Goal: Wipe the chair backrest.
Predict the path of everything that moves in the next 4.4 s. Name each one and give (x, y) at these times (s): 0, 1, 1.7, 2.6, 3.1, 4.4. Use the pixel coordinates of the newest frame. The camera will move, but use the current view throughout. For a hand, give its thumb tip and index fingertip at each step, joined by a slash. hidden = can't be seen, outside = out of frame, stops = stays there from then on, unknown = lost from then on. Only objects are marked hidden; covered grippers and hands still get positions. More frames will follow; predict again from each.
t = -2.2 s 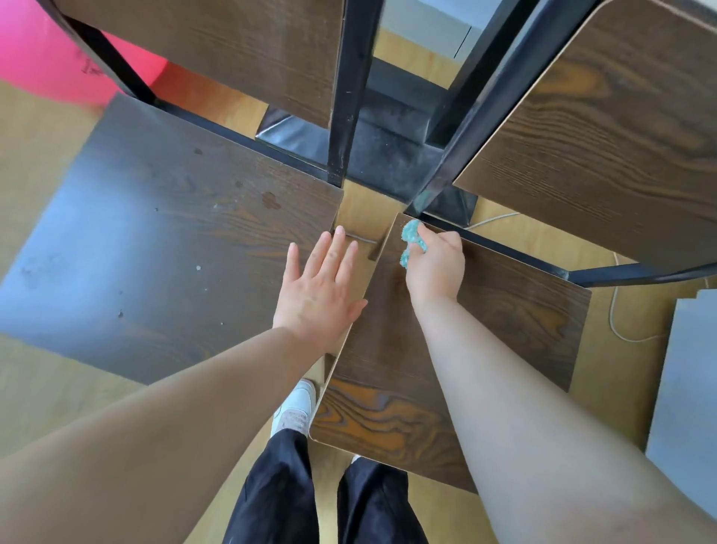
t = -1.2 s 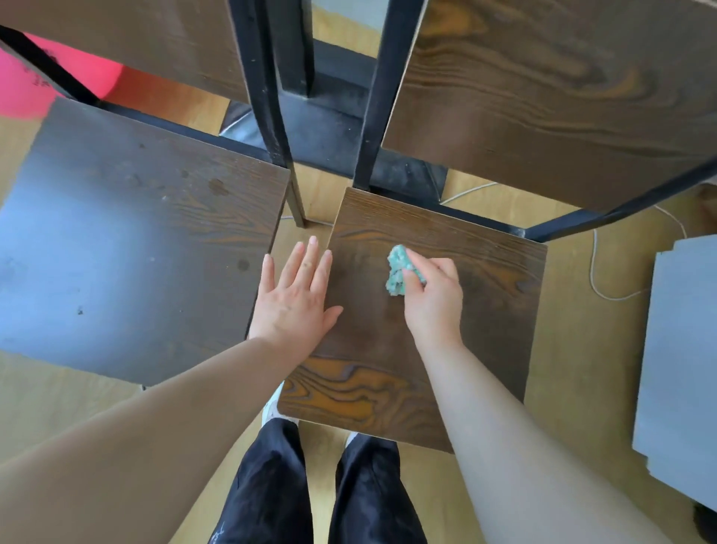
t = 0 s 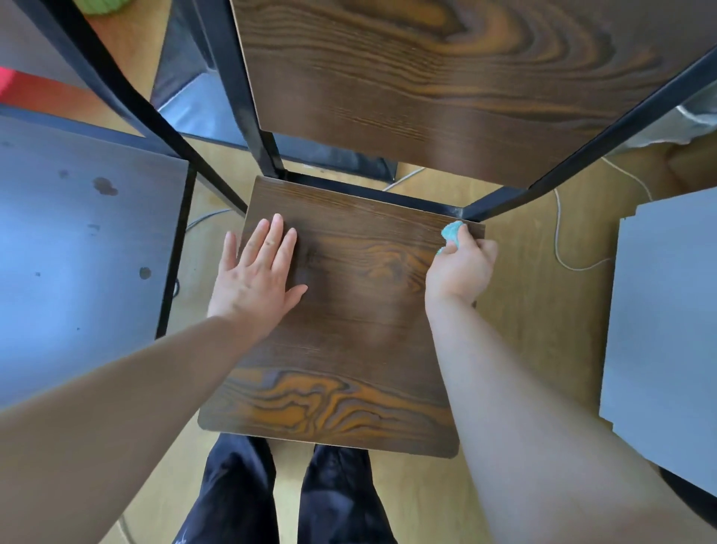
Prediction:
teal striped cleaning cloth: (451, 234) (273, 264) (463, 255) (263, 249) (333, 260) (252, 310)
left hand: (301, 279)/(285, 226) (208, 303)/(179, 249) (277, 287)/(251, 232) (232, 307)/(208, 256) (243, 321)/(231, 273) (194, 345)/(189, 288)
right hand: (456, 242)/(468, 232) (279, 272)/(277, 250) (468, 252)/(474, 242) (271, 253)/(266, 241) (339, 248)/(336, 237) (256, 321)/(256, 309)

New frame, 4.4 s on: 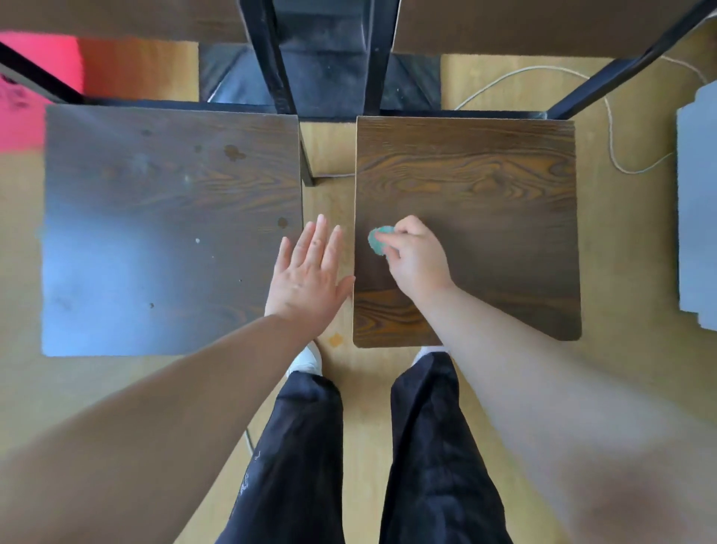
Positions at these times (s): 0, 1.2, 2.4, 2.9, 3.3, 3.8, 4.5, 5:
teal striped cleaning cloth: (380, 239) (560, 278) (378, 300) (569, 318) (567, 318) (468, 307) (353, 308) (338, 367)
left hand: (349, 269)/(333, 223) (379, 283)/(374, 236) (348, 309)/(337, 262) (421, 306)/(414, 257) (436, 304)/(429, 254) (358, 319)/(346, 268) (282, 342)/(269, 291) (295, 368)/(280, 318)
right hand: (386, 246)/(380, 238) (560, 280)/(569, 268) (388, 307)/(380, 287) (578, 323)/(580, 304) (577, 322)/(574, 302) (476, 312)/(477, 291) (362, 315)/(352, 298) (341, 365)/(333, 352)

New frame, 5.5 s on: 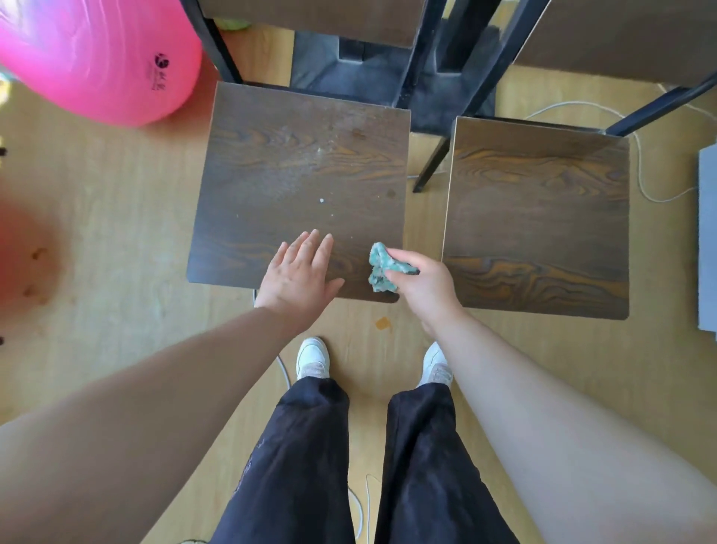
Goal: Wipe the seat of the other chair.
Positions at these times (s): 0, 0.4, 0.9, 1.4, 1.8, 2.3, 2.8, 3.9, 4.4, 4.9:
teal striped cleaning cloth: (385, 267) (344, 217) (350, 193) (322, 182) (300, 182) (300, 183) (296, 219) (292, 174) (303, 146) (308, 221)
left hand: (339, 273)/(324, 229) (314, 227)/(295, 186) (334, 199)/(324, 182) (302, 184)/(300, 186) (247, 169)/(252, 181) (223, 150)/(225, 162) (232, 197)/(236, 210) (215, 166)/(228, 161) (227, 163)/(235, 161) (244, 225)/(250, 227)
right hand: (388, 271)/(388, 249) (353, 230)/(354, 203) (366, 197)/(365, 188) (339, 164)/(332, 179) (339, 179)/(336, 171) (372, 192)/(365, 194) (340, 221)/(352, 233) (356, 130)/(349, 133) (377, 157)/(371, 152) (372, 231)/(366, 229)

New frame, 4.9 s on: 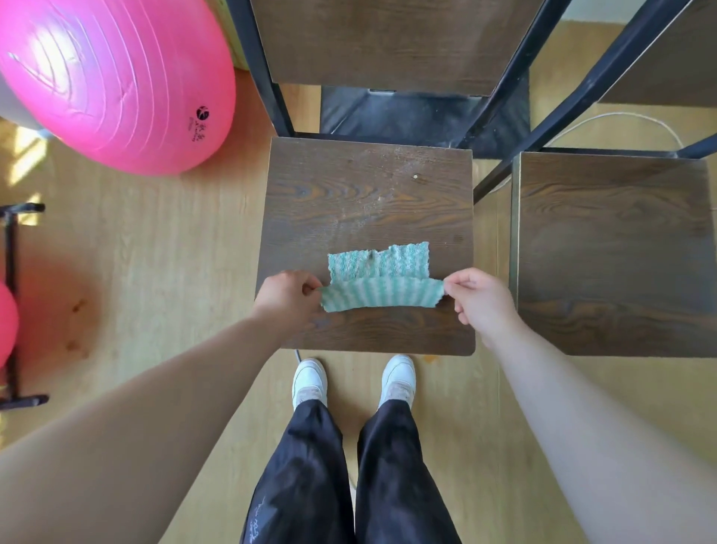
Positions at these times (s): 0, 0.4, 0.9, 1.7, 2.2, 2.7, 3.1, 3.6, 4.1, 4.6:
teal striped cleaning cloth: (381, 279) (374, 267) (374, 267) (336, 274) (337, 245) (270, 147) (274, 160) (267, 261) (257, 334) (280, 294)
left hand: (314, 288)/(319, 289) (317, 259)/(305, 235) (316, 282)/(307, 239) (276, 286)/(259, 242) (262, 269)/(244, 226) (240, 202)/(212, 161) (233, 216)/(207, 180) (222, 270)/(200, 232) (213, 313)/(191, 274) (238, 292)/(223, 252)
right hand: (449, 286)/(444, 285) (427, 248)/(438, 267) (414, 268)/(420, 278) (329, 281)/(343, 257) (338, 246)/(341, 230) (275, 146)/(276, 134) (278, 162)/(270, 143) (275, 269)/(259, 250) (267, 341)/(249, 323) (293, 300)/(280, 281)

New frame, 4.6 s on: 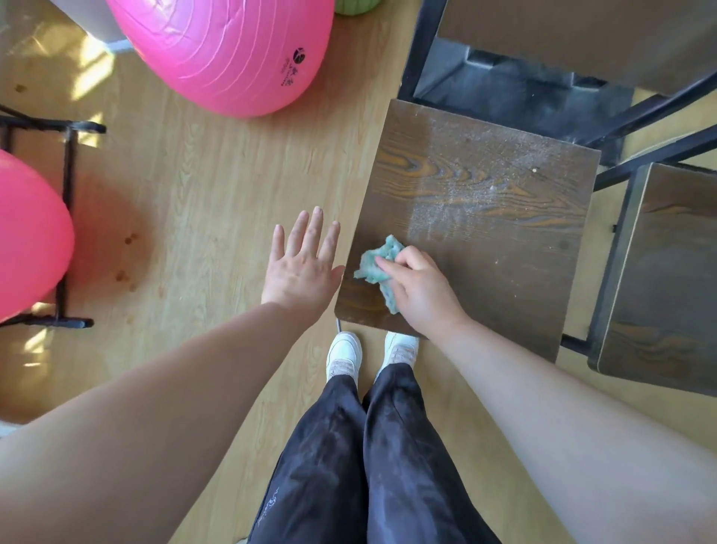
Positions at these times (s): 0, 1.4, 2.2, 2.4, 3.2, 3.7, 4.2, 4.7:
teal striped cleaning cloth: (380, 269) (411, 171) (385, 318) (384, 324) (567, 150) (515, 141) (445, 191) (418, 286)
left hand: (340, 261)/(330, 216) (370, 207)/(357, 166) (360, 284)/(350, 243) (364, 284)/(355, 244) (440, 199)/(435, 156) (425, 200)/(415, 160) (400, 229)/(390, 189) (386, 281)/(379, 240)
right hand: (394, 278)/(382, 256) (414, 173)/(412, 165) (397, 324)/(388, 317) (395, 328)/(387, 319) (584, 144)/(590, 135) (527, 140)/(525, 122) (452, 192)/(442, 178) (425, 289)/(411, 278)

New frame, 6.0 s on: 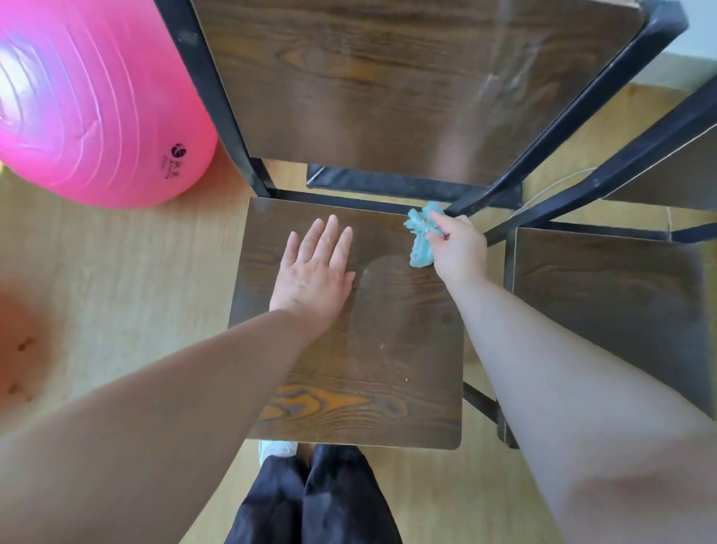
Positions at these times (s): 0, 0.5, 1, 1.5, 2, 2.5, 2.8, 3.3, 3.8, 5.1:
teal striped cleaning cloth: (423, 232) (391, 257) (331, 337) (298, 428) (388, 341) (444, 234) (443, 234) (442, 339) (435, 409) (369, 415)
left hand: (346, 265)/(341, 223) (341, 273)/(337, 233) (294, 343)/(288, 301) (273, 398)/(271, 351) (332, 353)/(335, 307) (404, 264)/(406, 222) (408, 274)/(411, 233) (398, 332)/(403, 290) (383, 404)/(393, 360) (242, 409)/(244, 364)
right hand: (434, 230)/(437, 208) (395, 252)/(401, 239) (337, 335)/(332, 324) (305, 426)/(306, 422) (404, 342)/(396, 321) (458, 232)/(450, 214) (455, 228)/(450, 215) (452, 338)/(442, 329) (449, 412)/(436, 394) (374, 421)/(376, 401)

